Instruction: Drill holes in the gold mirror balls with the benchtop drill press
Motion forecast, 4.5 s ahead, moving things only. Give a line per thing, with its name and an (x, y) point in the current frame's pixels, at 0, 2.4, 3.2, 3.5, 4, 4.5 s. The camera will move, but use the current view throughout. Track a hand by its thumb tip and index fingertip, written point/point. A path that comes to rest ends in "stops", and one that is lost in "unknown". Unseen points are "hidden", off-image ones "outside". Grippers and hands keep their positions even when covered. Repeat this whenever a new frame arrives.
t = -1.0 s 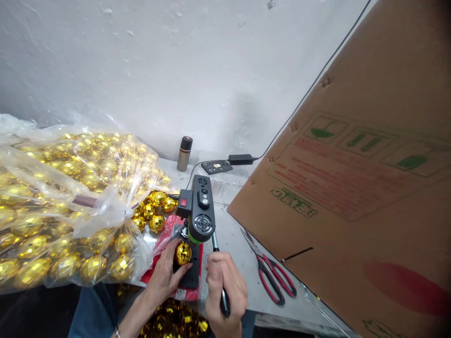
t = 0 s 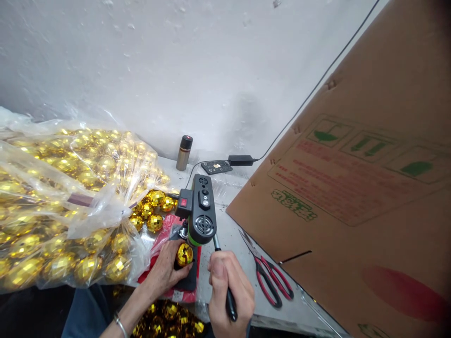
gold mirror ball: (184, 254) (166, 297) hidden hidden hidden hidden
gold mirror ball: (154, 223) hidden (178, 254) (180, 257) (182, 255) (183, 253)
drill press lever with black grip: (227, 288) (221, 284) (226, 285) (225, 286) (221, 289) (215, 288)
left hand: (187, 262)/(185, 245) (166, 232)/(161, 219) (183, 264)/(178, 242) (181, 269)/(181, 246) (183, 266)/(186, 246) (183, 267)/(185, 248)
right hand: (219, 262)/(208, 279) (216, 260)/(203, 281) (218, 258)/(207, 277) (218, 261)/(207, 280) (214, 267)/(204, 289) (213, 277)/(198, 291)

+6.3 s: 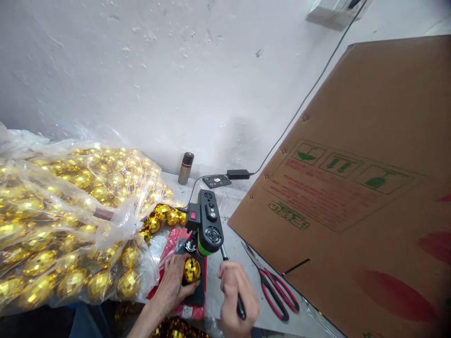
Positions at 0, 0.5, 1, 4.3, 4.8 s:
gold mirror ball: hidden (168, 215) (190, 244) (199, 261) (213, 287)
drill press lever with black grip: (235, 288) (230, 292) (240, 282) (208, 291) (235, 287)
left hand: (191, 284)/(192, 261) (167, 220)/(169, 209) (179, 238)/(172, 234) (194, 281)/(192, 264) (170, 251)/(176, 235)
right hand: (227, 273)/(216, 287) (225, 272)/(215, 290) (231, 260)/(223, 282) (211, 289)/(199, 296) (228, 264)/(217, 279)

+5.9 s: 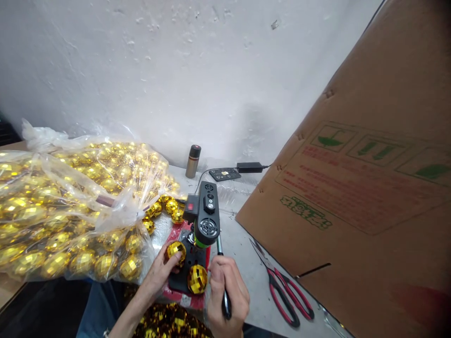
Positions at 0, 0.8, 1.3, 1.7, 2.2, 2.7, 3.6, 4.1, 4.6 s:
gold mirror ball: (197, 279) (179, 282) hidden hidden hidden hidden hidden hidden hidden
gold mirror ball: (175, 253) (172, 255) (170, 262) (182, 255) (190, 257) stops
left hand: (179, 250)/(178, 243) (172, 252)/(173, 249) (166, 255)/(170, 256) (185, 256)/(175, 245) (192, 264)/(188, 247) (196, 271)/(195, 253) stops
right hand: (217, 267)/(207, 283) (187, 293)/(188, 275) (201, 316)/(194, 303) (200, 314)/(194, 304) (233, 298)/(230, 283) (224, 280)/(220, 269) (222, 279)/(206, 290) (219, 278)/(206, 293) (217, 282)/(202, 291)

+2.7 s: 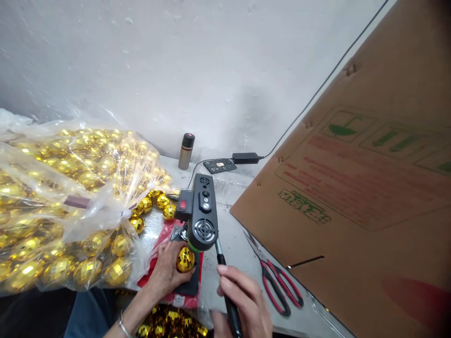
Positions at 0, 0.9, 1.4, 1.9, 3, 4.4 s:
gold mirror ball: (169, 211) (169, 211) (169, 211) (169, 211) (172, 209) (186, 257)
drill press lever with black grip: (229, 297) (216, 290) (215, 292) (212, 296) (220, 298) (228, 301)
left hand: (189, 267)/(188, 248) (187, 267)/(188, 251) (188, 267)/(188, 252) (189, 266)/(190, 249) (174, 220)/(183, 210) (187, 264)/(185, 244)
right hand: (221, 294)/(215, 280) (217, 288)/(200, 298) (214, 286)/(200, 302) (212, 289)/(195, 298) (218, 275)/(202, 292) (220, 271)/(206, 291)

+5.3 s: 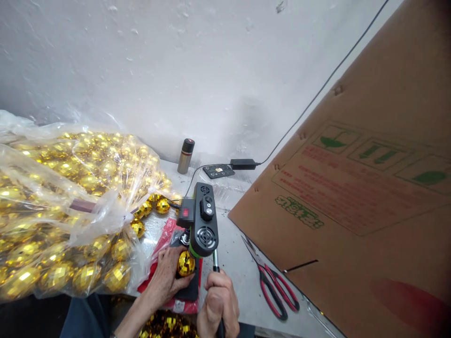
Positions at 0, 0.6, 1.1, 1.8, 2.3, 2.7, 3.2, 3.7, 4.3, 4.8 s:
gold mirror ball: (163, 206) (163, 206) (163, 206) (163, 206) (167, 213) (171, 255) (184, 262) stops
drill press lever with black grip: (218, 302) (217, 303) (207, 298) (226, 298) (227, 301) (232, 301) (229, 301) (220, 306) (218, 304) (216, 303)
left hand: (187, 273)/(186, 256) (187, 271)/(187, 253) (187, 271)/(186, 254) (169, 236)/(172, 222) (171, 219)/(166, 208) (171, 250)/(167, 241) (186, 268)/(183, 248) (187, 270)/(185, 253) stops
right hand: (216, 291)/(200, 302) (215, 292)/(200, 299) (207, 293)/(193, 298) (220, 275)/(208, 295) (220, 276)/(208, 296) (223, 272)/(213, 293) (218, 280)/(207, 294) (217, 292)/(202, 304) (216, 293)/(199, 303) (214, 291)/(199, 299)

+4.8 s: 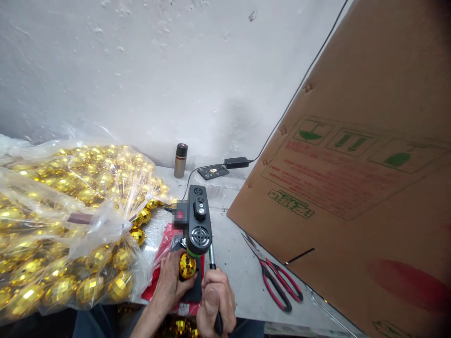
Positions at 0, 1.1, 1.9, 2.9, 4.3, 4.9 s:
gold mirror ball: (137, 238) (137, 238) (156, 241) (180, 265) (188, 265) (187, 264)
drill press lever with black grip: (216, 300) (227, 289) (221, 297) (223, 295) (218, 299) (217, 299)
right hand: (213, 288)/(199, 297) (218, 268)/(207, 287) (215, 279)/(205, 297) (216, 274)/(206, 292) (214, 288)/(201, 298) (213, 287)/(200, 298)

